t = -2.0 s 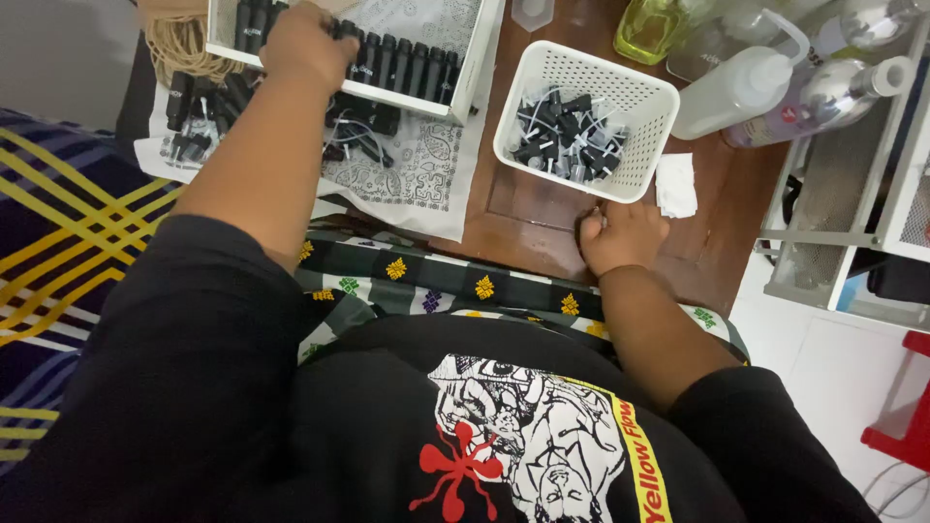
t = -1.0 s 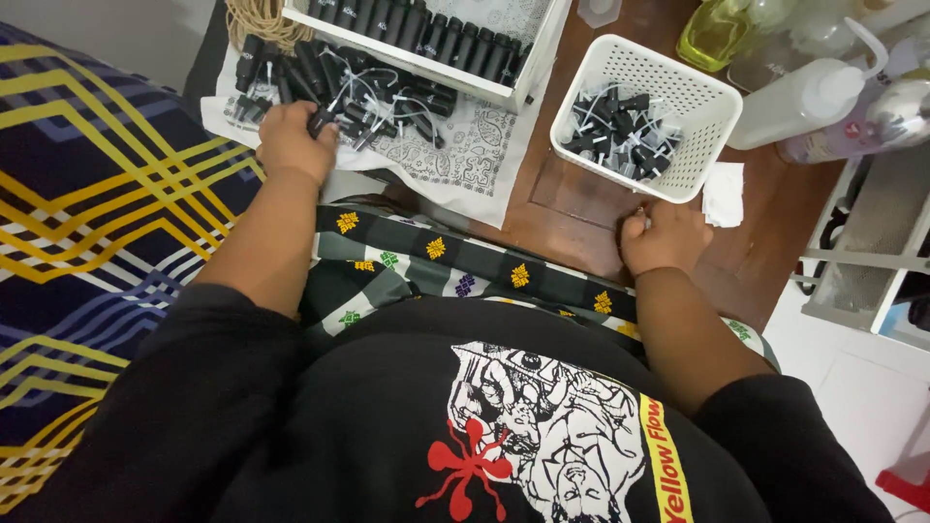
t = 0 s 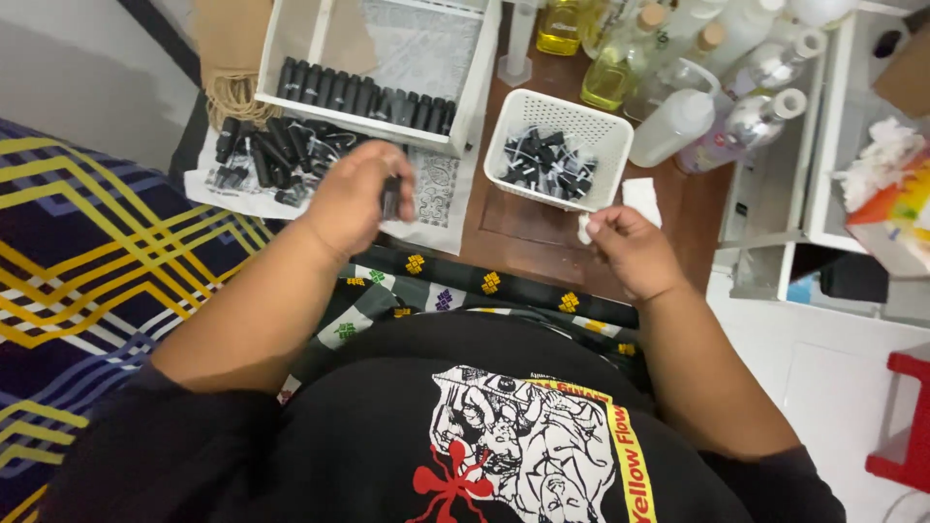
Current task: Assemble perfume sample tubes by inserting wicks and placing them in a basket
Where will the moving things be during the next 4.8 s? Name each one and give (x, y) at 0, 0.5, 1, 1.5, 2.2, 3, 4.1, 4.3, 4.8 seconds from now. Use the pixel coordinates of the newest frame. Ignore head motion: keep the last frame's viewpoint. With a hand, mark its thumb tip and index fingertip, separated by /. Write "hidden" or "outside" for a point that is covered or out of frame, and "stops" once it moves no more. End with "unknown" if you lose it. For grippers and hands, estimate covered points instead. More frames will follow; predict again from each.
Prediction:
black spray pump head: (391, 198) (505, 313) (524, 345) (499, 348) (466, 353) hidden (463, 265) (465, 267) (459, 244)
thin white dip tube: (391, 176) (563, 233) (573, 274) (581, 296) (518, 284) (477, 282) (500, 209) (563, 174) (576, 166)
small white tissue wad: (584, 228) (537, 280) (547, 319) (560, 314) (529, 295) (500, 269) (506, 237) (573, 186) (550, 205)
left hand: (395, 161)/(410, 170) (535, 274)/(534, 278) (539, 319)/(536, 328) (539, 346)/(539, 349) (493, 317)/(485, 326) (456, 302)/(458, 304) (475, 236)/(477, 255) (476, 243)/(479, 257) (464, 231)/(482, 226)
right hand: (591, 225)/(593, 222) (536, 293)/(536, 272) (543, 329)/(547, 311) (561, 313)/(567, 302) (535, 280)/(532, 278) (495, 252)/(495, 246) (491, 216)/(492, 216) (567, 169)/(570, 173) (562, 167)/(583, 164)

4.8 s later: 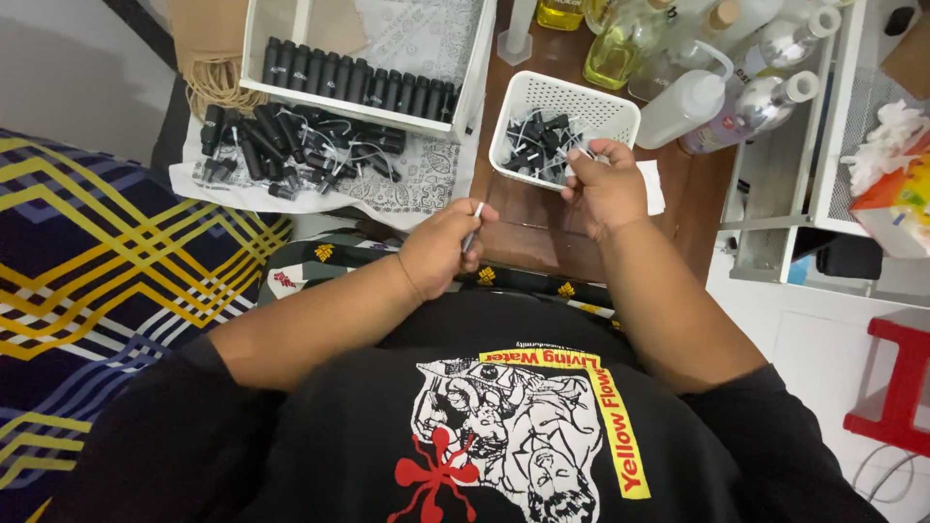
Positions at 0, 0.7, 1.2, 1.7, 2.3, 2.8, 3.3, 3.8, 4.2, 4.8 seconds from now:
black spray pump head: (469, 237) (509, 233) (500, 240) (507, 234) (504, 240) (514, 240) (515, 247) (513, 255) (572, 223) (514, 246)
small white tissue wad: (561, 195) (527, 226) (530, 229) (534, 231) (534, 235) (533, 237) (541, 245) (543, 250) (611, 212) (548, 234)
left hand: (474, 224)/(492, 217) (520, 242)/(504, 219) (516, 256)/(508, 220) (496, 225)/(494, 246) (513, 253)/(497, 240) (505, 236)/(498, 255) (511, 229)/(494, 267) (516, 264)/(482, 275) (487, 232)/(498, 238) (502, 240)/(503, 250)
right hand: (571, 153)/(592, 149) (535, 238)/(523, 209) (517, 234)/(514, 224) (525, 234)/(525, 227) (527, 239)/(525, 229) (502, 251)/(509, 227) (510, 252)/(516, 239) (512, 256)/(516, 246) (602, 209)/(576, 205) (528, 232)/(516, 232)

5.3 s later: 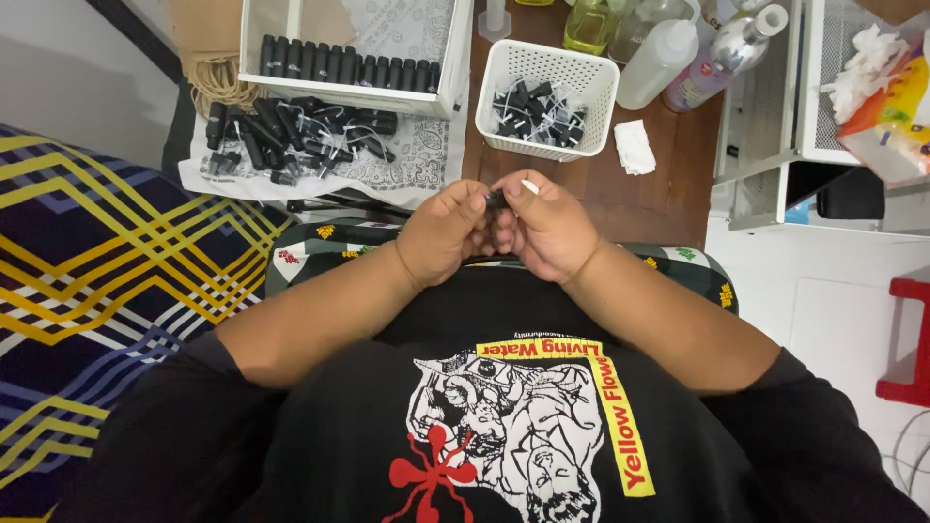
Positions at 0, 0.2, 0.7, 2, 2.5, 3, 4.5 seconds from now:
black spray pump head: (496, 199) (497, 208) (480, 192) (481, 219) (479, 221) (478, 223) (502, 221)
small white tissue wad: (530, 186) (530, 196) (516, 196) (496, 203) (496, 199) (499, 216) (512, 209)
left hand: (487, 196)/(491, 203) (488, 202)/(491, 210) (487, 200)/(479, 187) (485, 198)/(487, 191) (486, 209)/(488, 198) (474, 206)/(492, 209) (499, 226)/(496, 205)
right hand: (509, 183)/(502, 189) (506, 192)/(501, 200) (497, 189)/(488, 193) (486, 211)/(485, 192) (493, 204)/(496, 188) (497, 223)/(495, 210) (513, 205)/(508, 209)

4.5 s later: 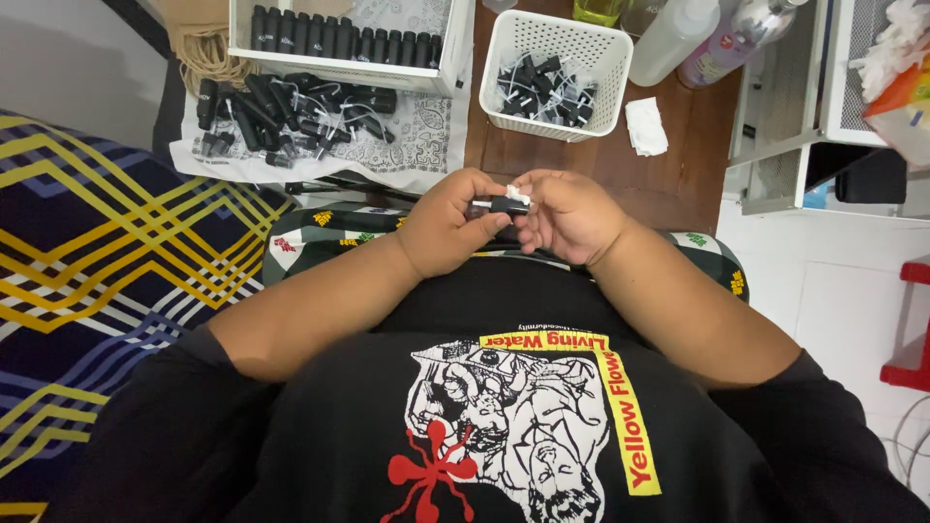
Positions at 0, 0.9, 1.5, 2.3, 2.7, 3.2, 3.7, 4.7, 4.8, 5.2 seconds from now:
black spray pump head: (507, 206) (474, 172) (491, 167) (583, 103) hidden hidden hidden hidden hidden hidden
small white tissue wad: (517, 193) (677, 137) (662, 114) (662, 114) (657, 119) (653, 124) (687, 102) (547, 209) (545, 211) (523, 233)
small clear plastic cap: hidden hidden hidden hidden (460, 178) (495, 178) (516, 175) (526, 207) (526, 209) (508, 218)
left hand: (503, 212)/(501, 190) (457, 162)/(478, 174) (473, 155)/(495, 170) (475, 191)/(490, 185) (464, 180)/(478, 177) (506, 185)/(507, 158) (523, 195)/(518, 148) (528, 208)/(528, 196) (528, 207)/(530, 196) (506, 205)/(514, 213)
right hand: (518, 189)/(513, 194) (683, 133)/(675, 145) (613, 129)/(609, 111) (587, 96)/(589, 101) (641, 86)/(645, 76) (647, 128)/(658, 117) (680, 101)/(684, 101) (547, 214)/(533, 192) (553, 212)/(539, 190) (525, 245)/(528, 219)

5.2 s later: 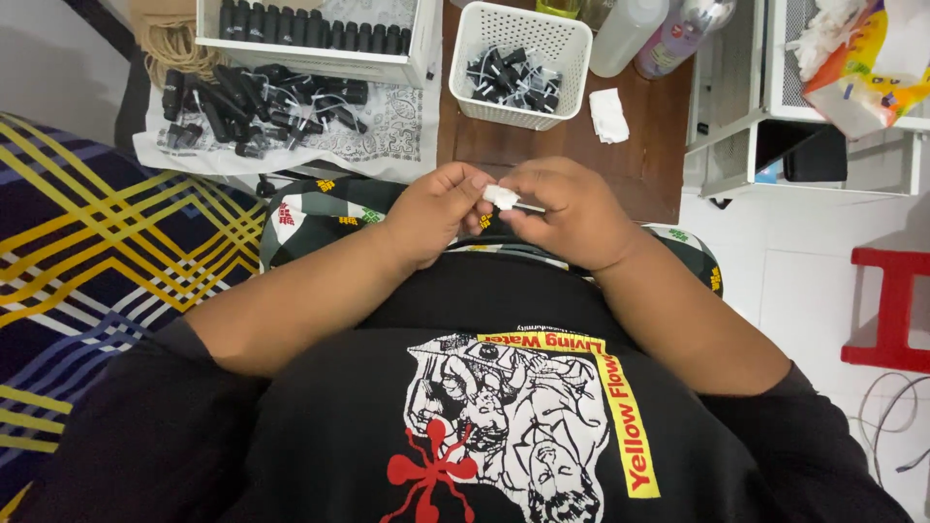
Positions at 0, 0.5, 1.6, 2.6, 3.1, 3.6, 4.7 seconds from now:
small white tissue wad: (500, 196) (505, 209) (525, 229) (519, 243) (515, 235) (514, 239) (516, 231)
small clear plastic cap: (485, 190) (493, 205) (512, 224) (510, 237) (508, 232) (507, 235) (509, 227)
left hand: (482, 177)/(490, 186) (496, 200)/(494, 201) (525, 232)/(523, 208) (512, 220)/(512, 251) (528, 243)/(532, 218) (522, 242)/(518, 246) (517, 235)/(520, 235)
right hand: (503, 210)/(505, 184) (515, 211)/(506, 204) (542, 230)/(540, 224) (527, 241)/(529, 243) (532, 235)/(529, 240) stops

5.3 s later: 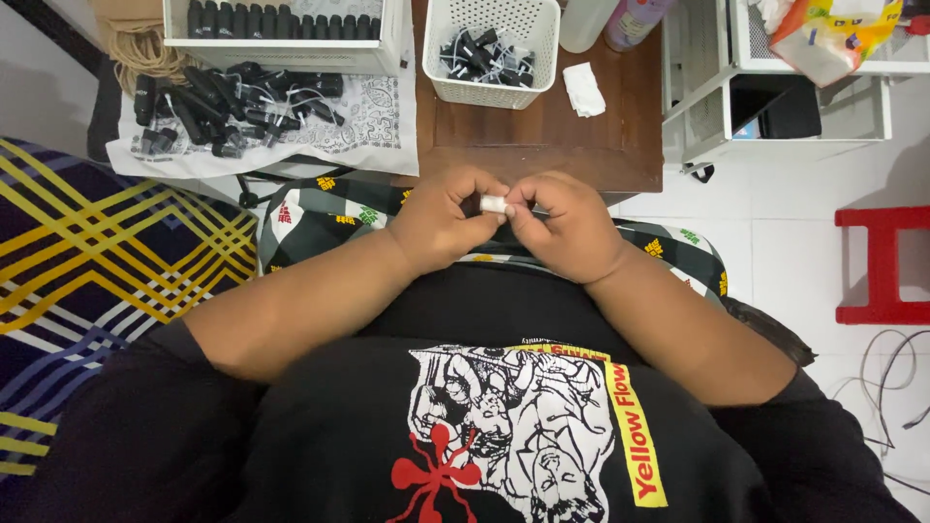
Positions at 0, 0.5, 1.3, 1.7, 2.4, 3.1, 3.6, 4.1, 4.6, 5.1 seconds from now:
small white tissue wad: (494, 205) (495, 200) (496, 205) (505, 207) (504, 195) (540, 188) (535, 211) (489, 161) (552, 63) hidden
small clear plastic cap: (488, 203) (489, 201) (488, 203) (491, 200) (497, 195) (495, 176) (506, 199) (466, 148) hidden hidden
left hand: (502, 208)/(509, 189) (505, 205)/(509, 188) (507, 207)/(509, 186) (489, 203)/(502, 217) (507, 198)/(513, 187) (501, 182)/(499, 157) (502, 200)/(499, 177) (438, 171)/(444, 165) (328, 161)/(353, 163) (333, 159)/(341, 156)
right hand: (509, 203)/(511, 206) (510, 204)/(512, 205) (510, 206)/(514, 207) (517, 207)/(518, 209) (516, 202)/(521, 207) (552, 189)/(557, 190) (524, 181)/(515, 172) (472, 132)/(467, 148) (549, 27)/(543, 38) (635, 91)/(643, 89)

